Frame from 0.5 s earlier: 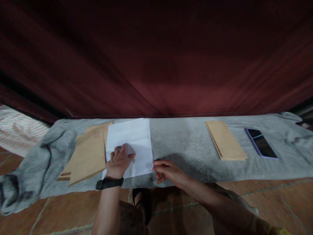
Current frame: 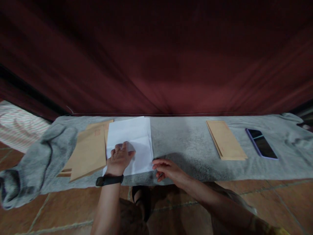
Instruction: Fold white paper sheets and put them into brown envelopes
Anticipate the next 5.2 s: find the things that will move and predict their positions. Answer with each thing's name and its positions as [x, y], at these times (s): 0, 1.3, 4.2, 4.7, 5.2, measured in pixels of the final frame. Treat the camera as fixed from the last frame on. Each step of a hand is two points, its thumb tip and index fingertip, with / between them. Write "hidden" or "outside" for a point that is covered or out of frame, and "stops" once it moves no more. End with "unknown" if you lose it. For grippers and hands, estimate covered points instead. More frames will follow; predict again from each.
white paper sheet: [131, 145] [152, 142] [179, 146] [179, 145] [176, 145]
left hand: [132, 151]/[126, 143] [130, 148]/[129, 141] [175, 153]/[180, 144] [187, 158]/[184, 146] [174, 155]/[174, 146]
right hand: [154, 170]/[152, 165] [175, 155]/[176, 155] [199, 148]/[194, 141] stops

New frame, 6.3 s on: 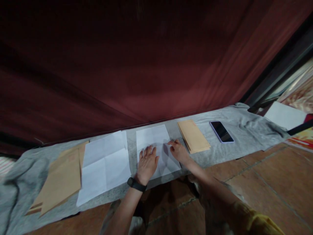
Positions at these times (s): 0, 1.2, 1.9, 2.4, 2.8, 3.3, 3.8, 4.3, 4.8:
left hand: [156, 157]/[156, 149] [157, 163]/[154, 153] [145, 163]/[143, 155] [142, 163]/[142, 156] [141, 161]/[139, 155] [141, 162]/[140, 156] [136, 165]/[140, 157] [135, 174]/[145, 159] [134, 169]/[144, 158]
right hand: [173, 148]/[168, 145] [169, 155]/[165, 148] [172, 167]/[168, 152] [174, 181]/[165, 159] [176, 175]/[165, 158] [176, 160]/[166, 153] [178, 158]/[165, 152] [176, 159]/[166, 152] [173, 156]/[166, 151]

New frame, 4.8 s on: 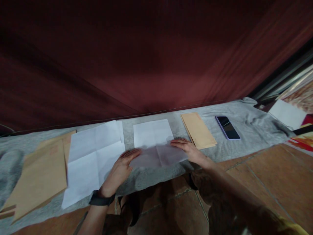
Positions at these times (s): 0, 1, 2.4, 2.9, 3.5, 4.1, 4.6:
white paper sheet: [156, 144] [153, 137] [153, 137] [153, 135] [153, 136] [154, 140] [155, 140]
left hand: [131, 165]/[142, 153] [137, 150]/[139, 152] [144, 152]/[143, 150] [142, 146]/[142, 147] [138, 147]/[137, 146] [138, 150]/[137, 149] [138, 149]/[136, 151]
right hand: [176, 151]/[169, 146] [172, 143]/[170, 144] [168, 144]/[167, 142] [169, 141]/[170, 143] [173, 141]/[174, 143] [173, 143]/[175, 147] [174, 143]/[176, 146]

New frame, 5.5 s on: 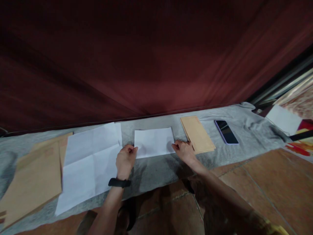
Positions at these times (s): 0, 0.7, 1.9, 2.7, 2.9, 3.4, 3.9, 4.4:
right hand: [173, 145]/[175, 148] [173, 145]/[175, 148] [173, 146]/[175, 146] [173, 146]/[175, 146] [173, 145]/[175, 146] [173, 145]/[175, 146] [173, 145]/[175, 143] [162, 154]/[157, 147]

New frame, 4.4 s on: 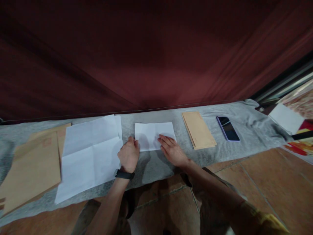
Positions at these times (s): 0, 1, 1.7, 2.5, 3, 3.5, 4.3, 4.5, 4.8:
left hand: [136, 142]/[133, 143] [157, 148]/[154, 137] [168, 161]/[161, 144] [160, 157]/[149, 143] [161, 158]/[152, 143] [160, 159]/[155, 144] stops
right hand: [163, 148]/[157, 141] [156, 158]/[151, 147] [159, 157]/[152, 145] [157, 156]/[152, 146] [159, 156]/[154, 146] [162, 158]/[158, 145] [162, 163]/[161, 146] [158, 166]/[157, 149] [158, 167]/[158, 149]

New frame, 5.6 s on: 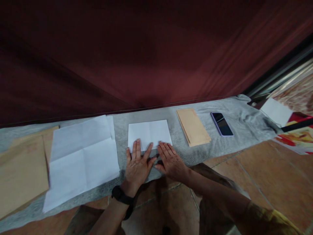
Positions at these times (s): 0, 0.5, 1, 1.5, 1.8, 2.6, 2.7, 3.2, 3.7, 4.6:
white paper sheet: [149, 135] [149, 135] [149, 135] [149, 135] [150, 135] [149, 135] [149, 135] [149, 135] [150, 136] [143, 133]
right hand: [155, 166]/[157, 147] [157, 163]/[163, 145] [160, 161]/[168, 145] [161, 157]/[167, 142] [152, 165]/[151, 149] [159, 160]/[165, 144] [159, 160]/[166, 143] [163, 153]/[168, 141] [169, 139]/[171, 132] [166, 134]/[166, 135]

